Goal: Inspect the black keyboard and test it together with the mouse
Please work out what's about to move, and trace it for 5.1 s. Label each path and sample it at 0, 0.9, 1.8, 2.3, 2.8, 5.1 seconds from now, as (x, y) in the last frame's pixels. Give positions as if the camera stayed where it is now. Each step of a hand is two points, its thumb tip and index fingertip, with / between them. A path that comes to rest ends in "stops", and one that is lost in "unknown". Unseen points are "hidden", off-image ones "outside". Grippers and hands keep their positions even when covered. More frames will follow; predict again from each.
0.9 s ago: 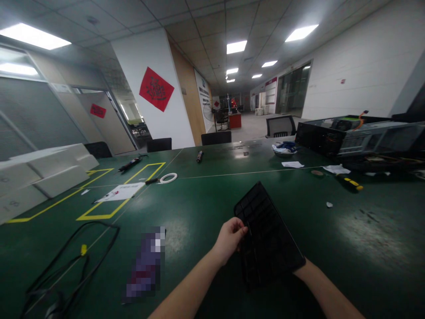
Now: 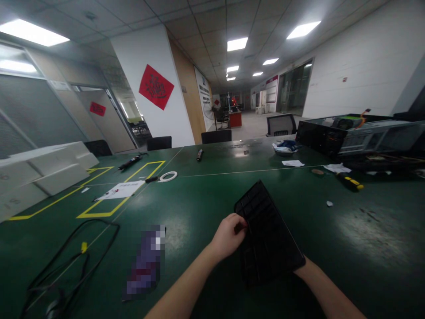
black keyboard: (267, 235) (261, 234) (174, 198) (174, 198) (174, 198) hidden
black computer mouse: hidden hidden (305, 230) (285, 222) (266, 214) hidden
left hand: (242, 231)/(247, 231) (245, 234)/(242, 220) (138, 205)/(139, 198) (135, 223)/(133, 226) (160, 196)/(159, 197) (241, 225)/(239, 226)
right hand: (265, 229)/(262, 227) (262, 233)/(257, 221) (307, 239)/(298, 216) unknown

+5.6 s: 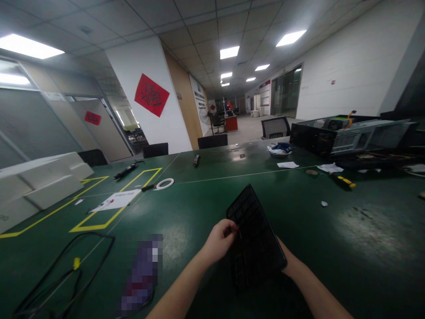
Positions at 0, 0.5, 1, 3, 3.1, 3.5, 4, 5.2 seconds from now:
black keyboard: hidden hidden (256, 241) (178, 202) (178, 202) (176, 203) (227, 205) (258, 238)
black computer mouse: hidden hidden hidden (282, 218) (276, 217) (259, 224) (258, 224) hidden
left hand: (236, 235)/(237, 233) (229, 225)/(230, 226) (236, 239)/(234, 228) (164, 202)/(164, 205) (169, 201)/(168, 204) (183, 201)/(176, 207) (222, 210)/(218, 210) (223, 225)/(219, 217)

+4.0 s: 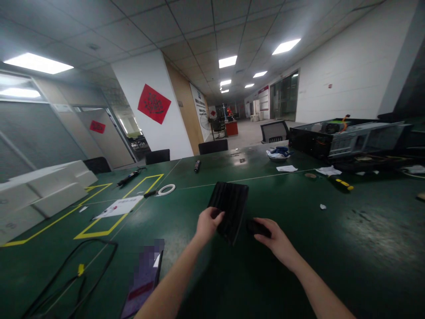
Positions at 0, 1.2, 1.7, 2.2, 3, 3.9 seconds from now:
black keyboard: (228, 210) (258, 243) (259, 243) (259, 243) (259, 243) (245, 230)
left hand: (222, 215)/(219, 215) (224, 231)/(220, 222) (237, 234)/(238, 231) (242, 236)/(237, 240) (238, 240)/(239, 241) (234, 236)/(233, 227)
right hand: (258, 236)/(255, 221) (258, 239)/(253, 234) unknown

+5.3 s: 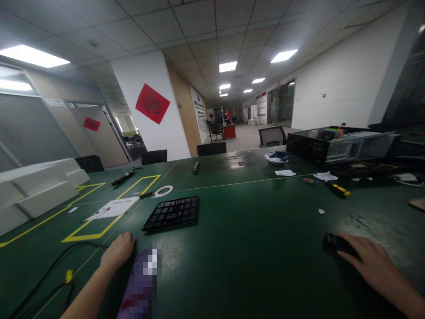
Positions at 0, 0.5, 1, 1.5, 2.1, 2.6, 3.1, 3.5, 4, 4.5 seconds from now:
black keyboard: (173, 214) (173, 214) (176, 212) (254, 246) (256, 250) (257, 250) (257, 250) (257, 249) (257, 250) (218, 214)
black computer mouse: hidden (265, 227) (252, 242) hidden hidden hidden hidden hidden hidden (250, 248)
left hand: (134, 239)/(133, 241) (152, 214)/(152, 216) (183, 212)/(177, 216) (245, 247)/(240, 236) (239, 246)/(236, 234) (235, 239)/(235, 243) (240, 243)/(237, 243) (232, 250)/(240, 248) (240, 250)/(236, 238) (211, 218)/(205, 216)

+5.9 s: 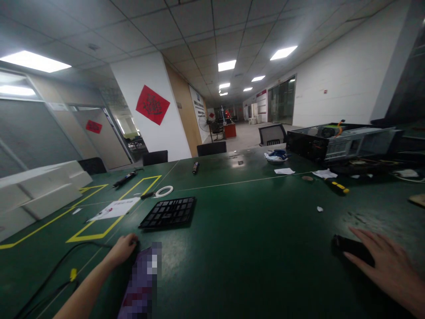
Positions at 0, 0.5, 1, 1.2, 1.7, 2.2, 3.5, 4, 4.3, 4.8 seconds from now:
black keyboard: (169, 213) (169, 213) (171, 213) (169, 213) (248, 231) (257, 246) stops
black computer mouse: (351, 250) (304, 240) (259, 230) (255, 234) hidden hidden hidden hidden hidden hidden
left hand: (135, 243)/(138, 243) (131, 241)/(130, 246) (167, 208)/(161, 214) (174, 215)/(168, 217) (237, 231)/(234, 225) (245, 247)/(241, 234) (239, 239)/(236, 239) (238, 241)/(239, 241) (237, 242)/(239, 236) (231, 231)/(231, 233)

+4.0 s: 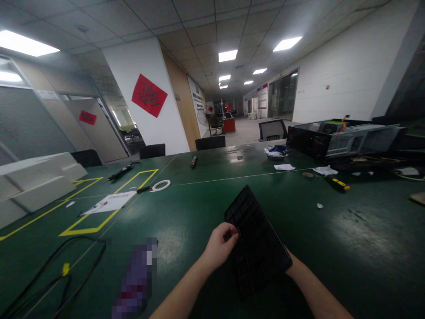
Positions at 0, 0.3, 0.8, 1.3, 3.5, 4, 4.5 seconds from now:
black keyboard: (256, 241) (256, 241) (256, 242) (257, 242) (169, 207) (201, 215) (246, 226)
black computer mouse: hidden hidden hidden hidden (283, 213) (250, 222) hidden
left hand: (236, 237)/(237, 237) (235, 238)/(238, 232) (229, 227)/(229, 229) (242, 248)/(239, 233) (145, 211)/(150, 213) unknown
right hand: (256, 230)/(248, 229) (255, 230)/(248, 227) (254, 228)/(246, 228) (259, 229)/(250, 233) (282, 220)/(278, 205) (251, 229)/(249, 215) (251, 233)/(247, 225)

